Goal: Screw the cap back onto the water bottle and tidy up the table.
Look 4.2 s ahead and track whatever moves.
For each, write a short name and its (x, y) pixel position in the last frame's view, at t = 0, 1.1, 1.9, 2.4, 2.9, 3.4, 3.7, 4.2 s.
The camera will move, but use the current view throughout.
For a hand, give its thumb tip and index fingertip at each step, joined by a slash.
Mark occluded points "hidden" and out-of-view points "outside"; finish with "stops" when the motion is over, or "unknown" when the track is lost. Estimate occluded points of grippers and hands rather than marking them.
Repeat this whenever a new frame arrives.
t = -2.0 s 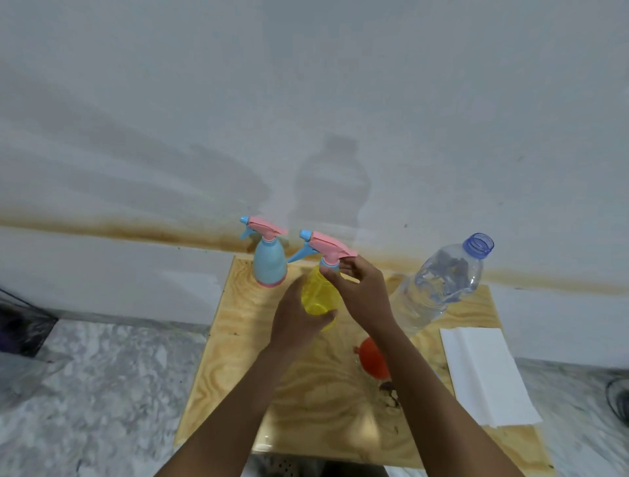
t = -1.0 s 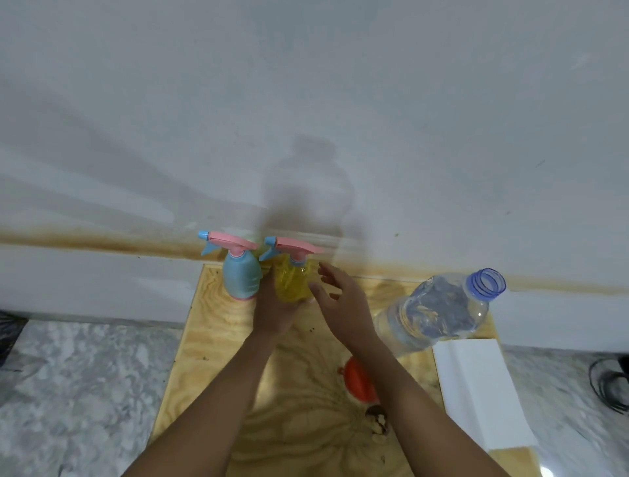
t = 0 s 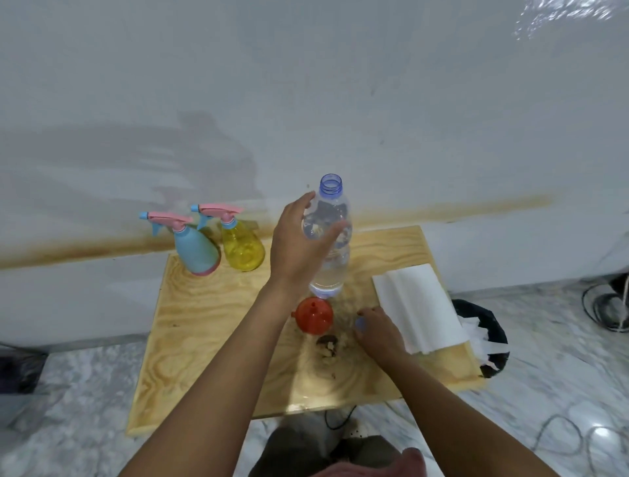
blue bottle cap: (360, 323) (332, 179) (330, 181) (330, 182) (330, 182) (330, 185) (330, 186) (333, 177)
red plastic funnel: (313, 315) (313, 315) (313, 315) (313, 315) (313, 315) (316, 314) (319, 315) (292, 288)
left hand: (346, 222)/(315, 194) (344, 220)/(316, 194) (342, 219)/(314, 194) (342, 220)/(315, 195) (340, 220)/(315, 189) (325, 312)/(313, 299) (318, 308)/(311, 304) (289, 282)/(281, 277)
right hand: (357, 322)/(357, 318) (321, 190)/(321, 165) (320, 188)/(324, 172) (319, 188)/(318, 173) (316, 189)/(317, 172) (320, 228)/(338, 192) (313, 241)/(332, 199) (313, 225)/(335, 201)

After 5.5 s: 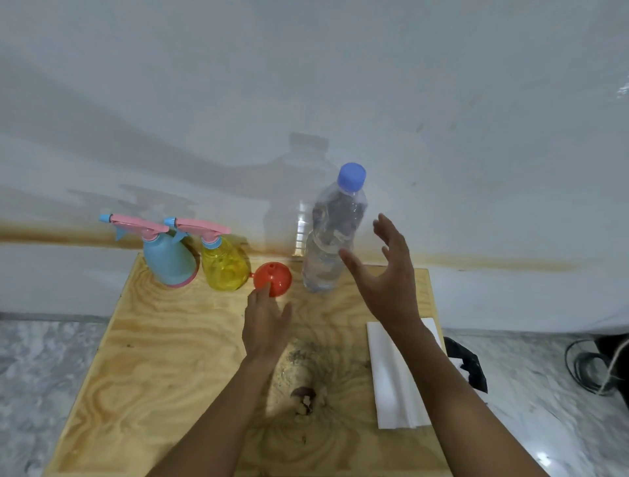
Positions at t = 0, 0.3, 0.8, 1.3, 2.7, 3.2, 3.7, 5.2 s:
single white paper tissue: (413, 384) (413, 384) (413, 384) (413, 384) (413, 384) (433, 376) (434, 378) (445, 383)
left hand: (291, 302)/(272, 281) (343, 372)/(328, 344) (356, 392)/(334, 351) (355, 393)/(334, 352) (354, 392)/(334, 353) (360, 388)/(345, 360) (403, 416)/(396, 376) (418, 376)/(410, 381)
right hand: (342, 252)/(379, 217) (407, 347)/(413, 335) (406, 383)/(418, 372) (405, 378)/(407, 376) (440, 373)/(438, 376) (448, 374)/(447, 377) (445, 373)/(448, 366) (461, 386)/(456, 380)

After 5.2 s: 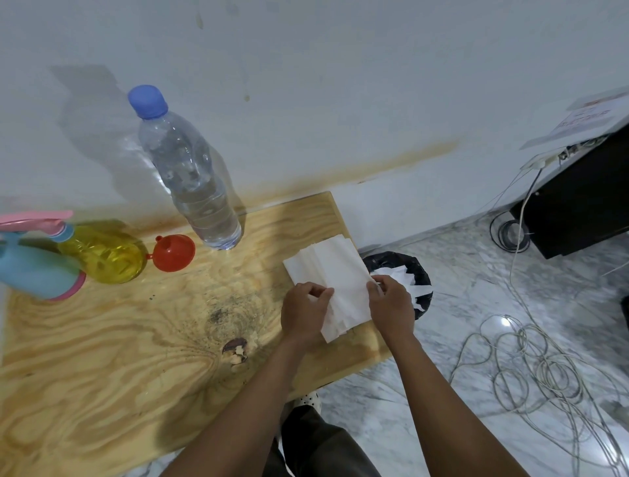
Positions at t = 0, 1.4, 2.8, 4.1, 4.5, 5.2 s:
single white paper tissue: (344, 283) (216, 282) (73, 336) (47, 335) (22, 334) (21, 368)
left hand: (330, 288)/(327, 295) (194, 297)/(187, 287) (50, 406)/(6, 383) stops
right hand: (373, 282)/(371, 279) (217, 285)/(230, 263) (62, 384)/(68, 338) (65, 364)/(45, 355) (29, 347)/(8, 331) (37, 377)/(3, 363)

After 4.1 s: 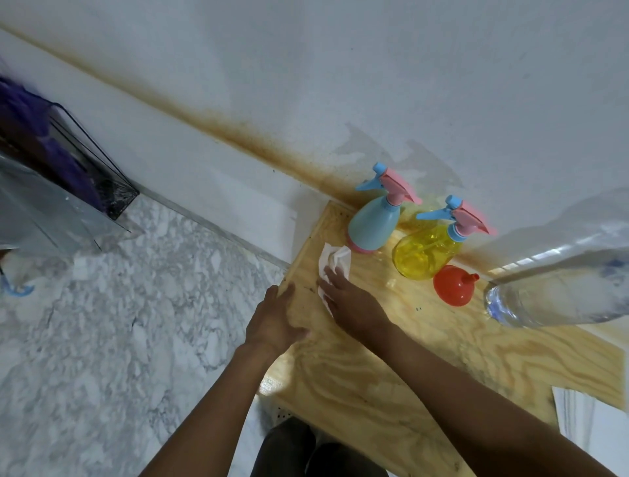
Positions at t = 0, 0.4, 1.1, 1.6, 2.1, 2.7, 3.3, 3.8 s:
single white paper tissue: (333, 269) (320, 253) (314, 283) (385, 323) (626, 465) outside outside outside
left hand: (312, 328)/(291, 279) (312, 328)/(290, 279) (312, 329)/(292, 279) (317, 329)/(301, 288) (531, 419)/(521, 383) outside/(599, 442) outside/(598, 432) outside/(608, 433)
right hand: (328, 301)/(320, 281) (317, 266)/(312, 242) (316, 298)/(307, 269) (381, 318)/(376, 308) (616, 454)/(609, 444) outside outside outside

